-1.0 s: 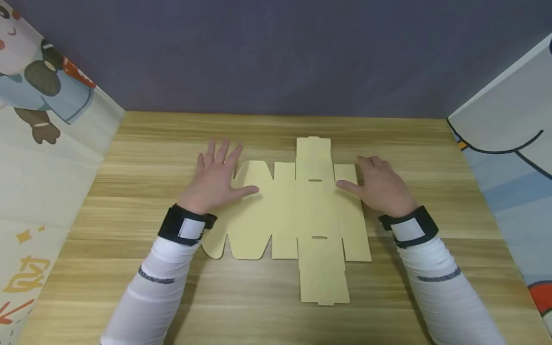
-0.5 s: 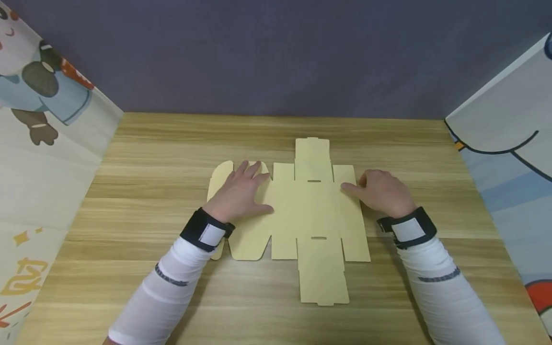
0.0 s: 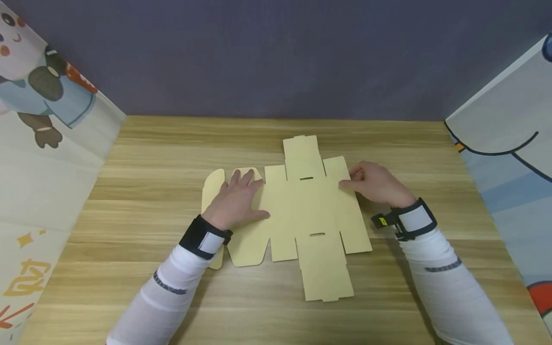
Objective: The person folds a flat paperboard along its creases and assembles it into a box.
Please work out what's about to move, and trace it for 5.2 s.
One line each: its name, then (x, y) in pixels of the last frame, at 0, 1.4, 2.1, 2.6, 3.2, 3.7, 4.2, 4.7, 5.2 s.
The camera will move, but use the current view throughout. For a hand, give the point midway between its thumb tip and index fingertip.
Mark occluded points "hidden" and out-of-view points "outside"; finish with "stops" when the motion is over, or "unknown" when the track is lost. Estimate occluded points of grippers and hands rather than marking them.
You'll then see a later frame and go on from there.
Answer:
yellow paperboard box: (300, 209) (297, 203) (300, 202) (301, 201) (298, 193) (297, 193) (300, 190) (301, 189) (303, 179)
left hand: (267, 199) (330, 144) (334, 164) (334, 169) (291, 139) (273, 152) (280, 158) (281, 164) (275, 154)
right hand: (349, 179) (342, 174) (347, 171) (347, 172) (350, 167) (351, 166) (352, 164) (352, 161) (341, 129)

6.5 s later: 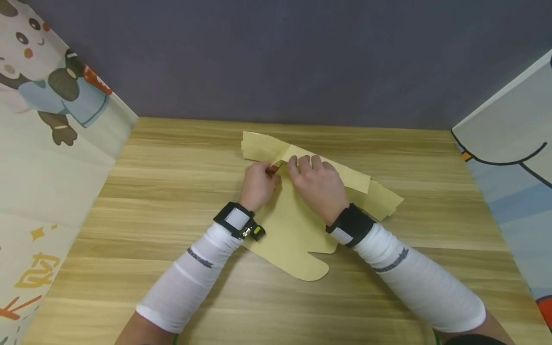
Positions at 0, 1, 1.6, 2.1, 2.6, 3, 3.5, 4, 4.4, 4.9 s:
left hand: (280, 175) (258, 164) (253, 146) (254, 156) (268, 166) (274, 175) (278, 179) (281, 179) (291, 183) (290, 168)
right hand: (302, 162) (298, 170) (300, 167) (304, 161) (307, 156) (305, 161) (306, 162) (315, 170) stops

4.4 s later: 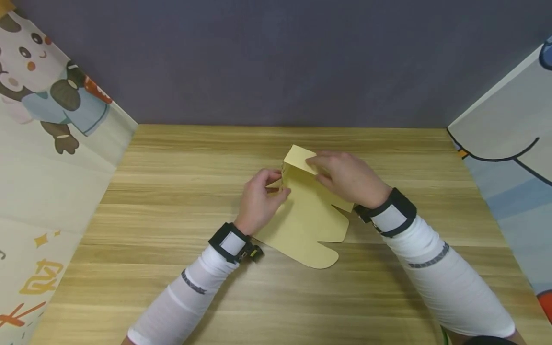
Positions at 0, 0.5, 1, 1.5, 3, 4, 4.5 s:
left hand: (288, 184) (286, 170) (286, 163) (283, 161) (282, 163) (306, 170) (298, 164)
right hand: (314, 170) (310, 171) (302, 174) (301, 173) (301, 177) (308, 173) (312, 158)

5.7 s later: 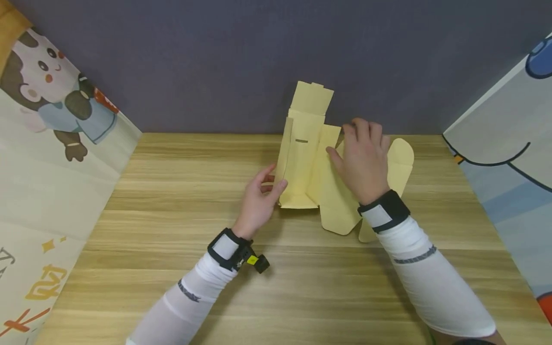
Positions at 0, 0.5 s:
yellow paperboard box: (319, 175) (316, 190)
left hand: (283, 172) (282, 187)

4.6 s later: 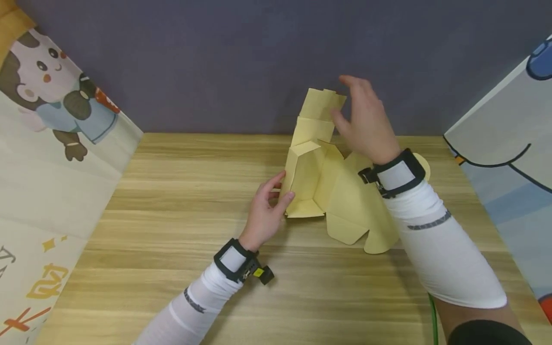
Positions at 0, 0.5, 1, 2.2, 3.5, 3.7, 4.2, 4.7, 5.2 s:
yellow paperboard box: (323, 182) (322, 178) (317, 179) (314, 184) (316, 187) (317, 186) (318, 187) (318, 187) (299, 158)
left hand: (292, 183) (291, 180) (285, 179) (281, 179) (289, 181) (290, 181) (291, 182) (288, 182) (261, 172)
right hand: (339, 92) (332, 107) (326, 128) (318, 164) (310, 150) (312, 148) (314, 146) (315, 145) (312, 172)

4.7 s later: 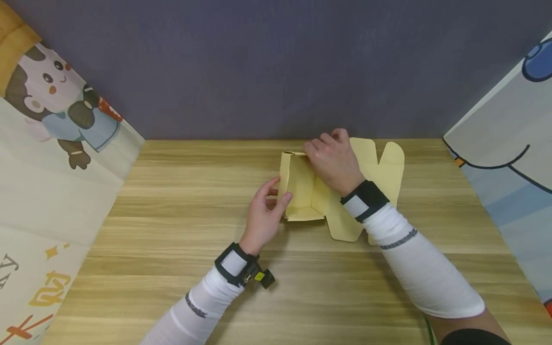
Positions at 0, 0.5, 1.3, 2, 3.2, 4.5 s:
yellow paperboard box: (317, 190) (297, 161) (298, 159) (304, 169) (294, 197) (294, 200)
left hand: (287, 185) (260, 175) (276, 190) (258, 169) (265, 199) (252, 166)
right hand: (313, 148) (310, 175) (306, 193) (327, 189) (323, 209) (322, 212)

